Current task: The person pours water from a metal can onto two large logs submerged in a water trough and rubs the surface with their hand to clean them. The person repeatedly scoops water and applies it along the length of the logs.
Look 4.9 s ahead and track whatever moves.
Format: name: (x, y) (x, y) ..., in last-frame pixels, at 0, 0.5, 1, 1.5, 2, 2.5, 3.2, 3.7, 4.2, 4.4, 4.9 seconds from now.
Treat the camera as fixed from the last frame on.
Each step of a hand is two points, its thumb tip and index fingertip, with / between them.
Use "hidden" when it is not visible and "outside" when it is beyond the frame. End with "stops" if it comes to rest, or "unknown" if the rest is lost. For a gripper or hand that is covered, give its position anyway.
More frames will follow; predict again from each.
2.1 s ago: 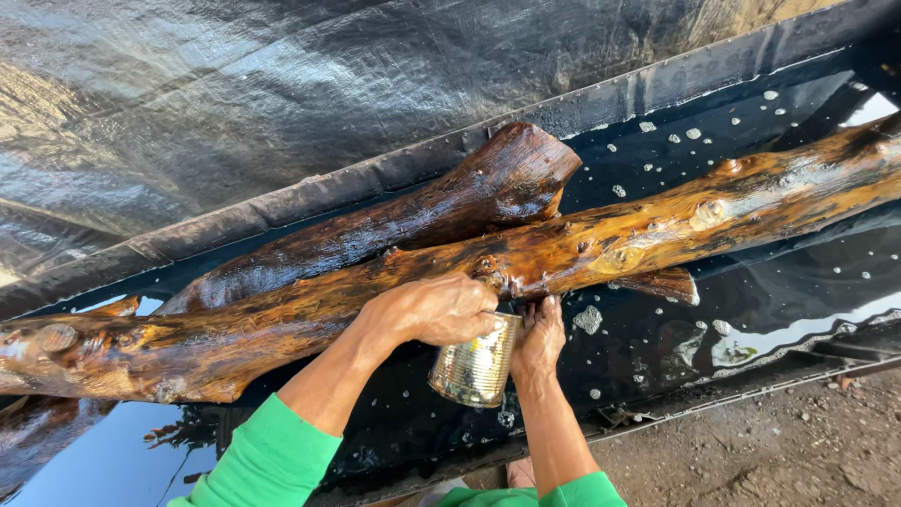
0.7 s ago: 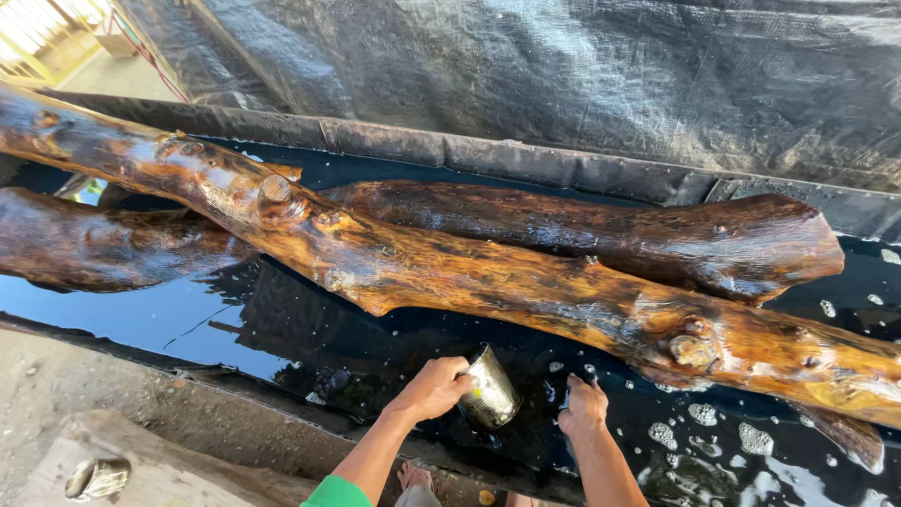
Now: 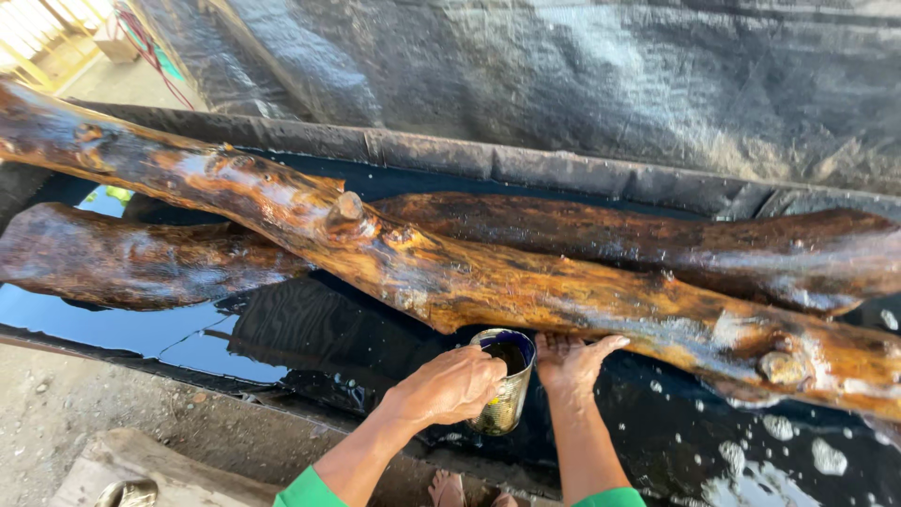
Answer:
ribbed metal can: (501, 383) (515, 348) (432, 300) (361, 282) (379, 331) (375, 364) (352, 344) (322, 311) (347, 303) (348, 295) (342, 297)
left hand: (498, 386)/(483, 386) (537, 323)/(513, 327) (465, 271)/(450, 270) (394, 251)/(375, 257) (376, 321)/(366, 323) (365, 345)/(354, 350) (349, 342)/(338, 340) (316, 321)/(309, 317) (344, 304)/(338, 303) (347, 290)/(337, 293) (350, 281)/(352, 283)
right hand: (630, 337)/(565, 312) (616, 299)/(588, 289) (605, 298)/(589, 292) (602, 298)/(591, 293) (585, 313)/(559, 315) (473, 339)/(475, 343) (418, 327)/(431, 328) (415, 280)/(441, 226) (428, 285)/(451, 224) (430, 295)/(448, 220) (419, 294)/(438, 219)

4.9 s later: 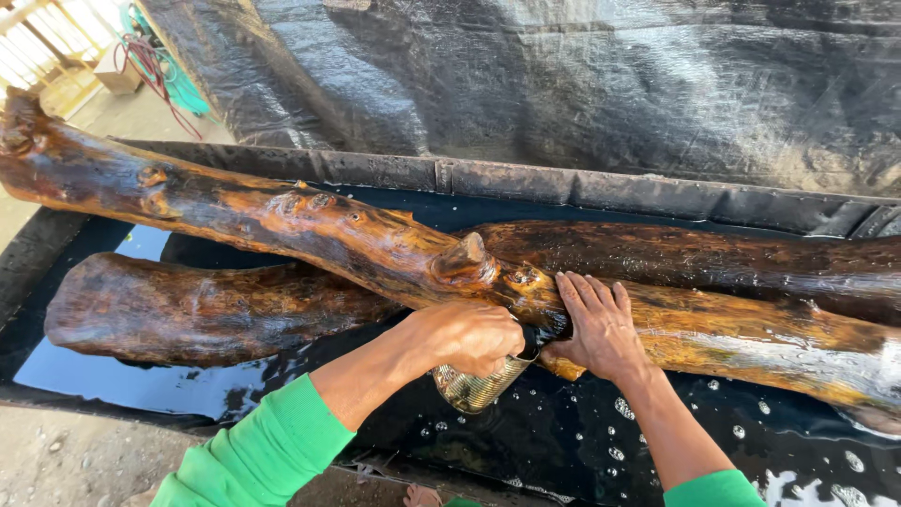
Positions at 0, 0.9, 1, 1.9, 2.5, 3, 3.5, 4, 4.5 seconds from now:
ribbed metal can: (481, 373) (489, 376) (484, 376) (459, 374) (450, 364) (447, 374) (465, 347) (468, 348) (452, 377)
left hand: (490, 353)/(489, 356) (493, 359)/(490, 360) (490, 358)/(486, 358) (467, 355)/(467, 359) (450, 347)/(449, 349) (450, 357)/(449, 355) (484, 330)/(479, 325) (486, 331)/(478, 323) (462, 362)/(453, 355)
right hand: (544, 356)/(561, 270) (554, 357)/(565, 274) (551, 344)/(560, 268) (530, 338)/(559, 268) (511, 329)/(554, 268) (510, 334)/(552, 269) (524, 322)/(550, 264) (522, 323)/(544, 257) (516, 333)/(540, 253)

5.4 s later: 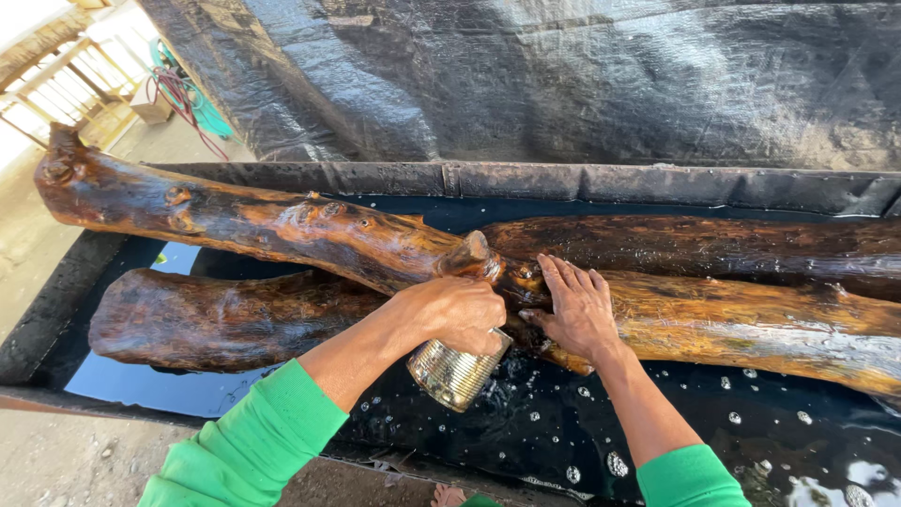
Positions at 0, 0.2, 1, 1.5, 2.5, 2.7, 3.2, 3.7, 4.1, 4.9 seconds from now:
ribbed metal can: (459, 363) (454, 359) (543, 327) (452, 383) (435, 398) (415, 388) (364, 386) (378, 349) (419, 331) (385, 325)
left hand: (485, 344)/(468, 337) (484, 334)/(469, 330) (588, 298)/(570, 291) (440, 358)/(429, 371) (429, 403)/(423, 396) (412, 409)/(411, 401) (355, 407)/(355, 403) (368, 364)/(362, 361) (405, 340)/(403, 335) (379, 309)/(389, 310)
right hand: (524, 315)/(544, 252) (518, 323)/(546, 254) (572, 334)/(591, 274) (563, 344)/(590, 269) (560, 341)/(591, 267) (561, 342)/(591, 268) (487, 308)/(517, 251) (519, 325)/(497, 308) (524, 325)/(514, 300) (490, 313)/(478, 290)

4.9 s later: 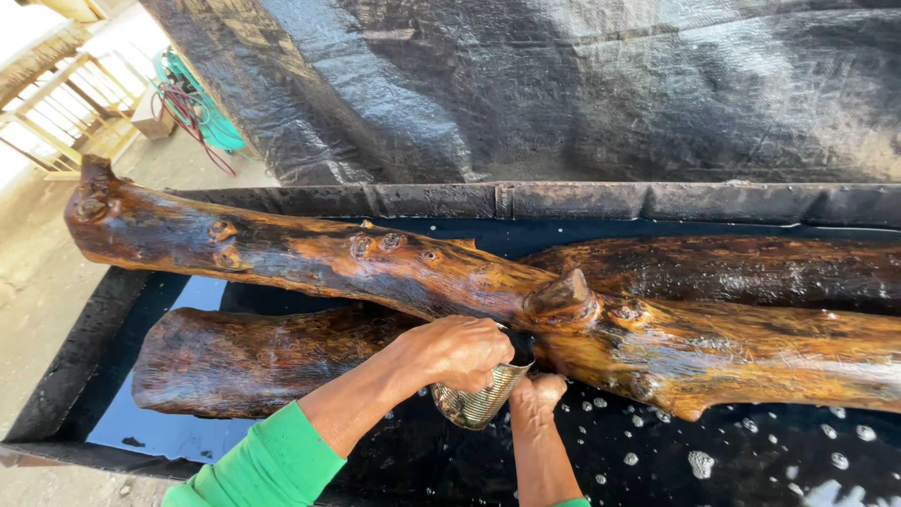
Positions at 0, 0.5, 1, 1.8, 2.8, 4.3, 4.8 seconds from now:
ribbed metal can: (481, 387) (449, 373) (436, 367) (429, 355) (434, 355) (430, 346) (430, 386)
left hand: (473, 368)/(482, 369) (437, 356)/(445, 354) (427, 350)/(432, 346) (426, 336)/(427, 330) (442, 335)/(440, 331) (463, 335)/(459, 325) (429, 380)/(403, 378)
right hand: (562, 351)/(546, 325) (533, 343)/(526, 321) (533, 346)/(524, 317) (524, 346)/(517, 320) (524, 347)/(518, 321) (526, 342)/(513, 318) (536, 348)/(520, 328)

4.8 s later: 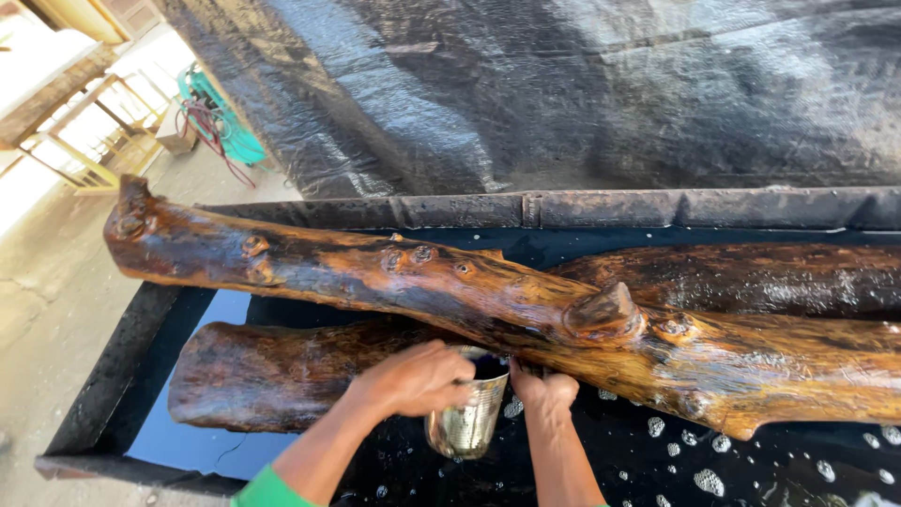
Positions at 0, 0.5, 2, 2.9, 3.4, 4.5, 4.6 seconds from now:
ribbed metal can: (467, 406) (480, 448) (446, 438) (396, 341) (423, 341) (388, 319) (377, 313)
left hand: (467, 399)/(439, 397) (463, 434)/(447, 445) (435, 461)/(432, 455) (401, 326)/(404, 324) (423, 326)/(421, 323) (413, 302)/(408, 296) (405, 296)/(400, 289)
right hand: (570, 363)/(551, 342) (590, 375)/(560, 354) (543, 356)/(519, 338) (516, 326)/(505, 295) (535, 335)/(526, 304) (510, 343)/(494, 304) (506, 342)/(491, 306)

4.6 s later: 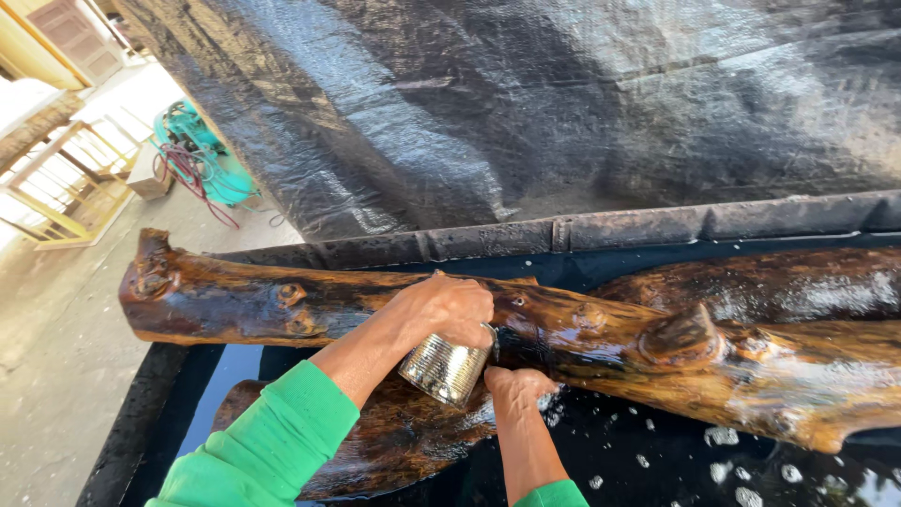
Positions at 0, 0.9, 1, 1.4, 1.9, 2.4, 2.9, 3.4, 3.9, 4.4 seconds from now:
ribbed metal can: (446, 361) (457, 468) (488, 483) (522, 485) (513, 493) (447, 494) (404, 498) (422, 488) (470, 435) (483, 491)
left hand: (477, 340)/(465, 332) (454, 436)/(438, 443) (480, 460)/(469, 462) (502, 468)/(490, 463) (504, 498)/(490, 502) outside (410, 481)/(397, 485) (438, 451)/(422, 453) (489, 404)/(476, 406) (473, 483)/(463, 483)
right hand: (560, 375)/(536, 338) (584, 386)/(529, 364) (594, 375)/(543, 364) (601, 377)/(552, 362) (582, 377)/(529, 354) (577, 369)/(528, 343) (462, 398)/(479, 375) (469, 430)/(481, 370) (512, 431)/(526, 375) (519, 426)/(519, 378)

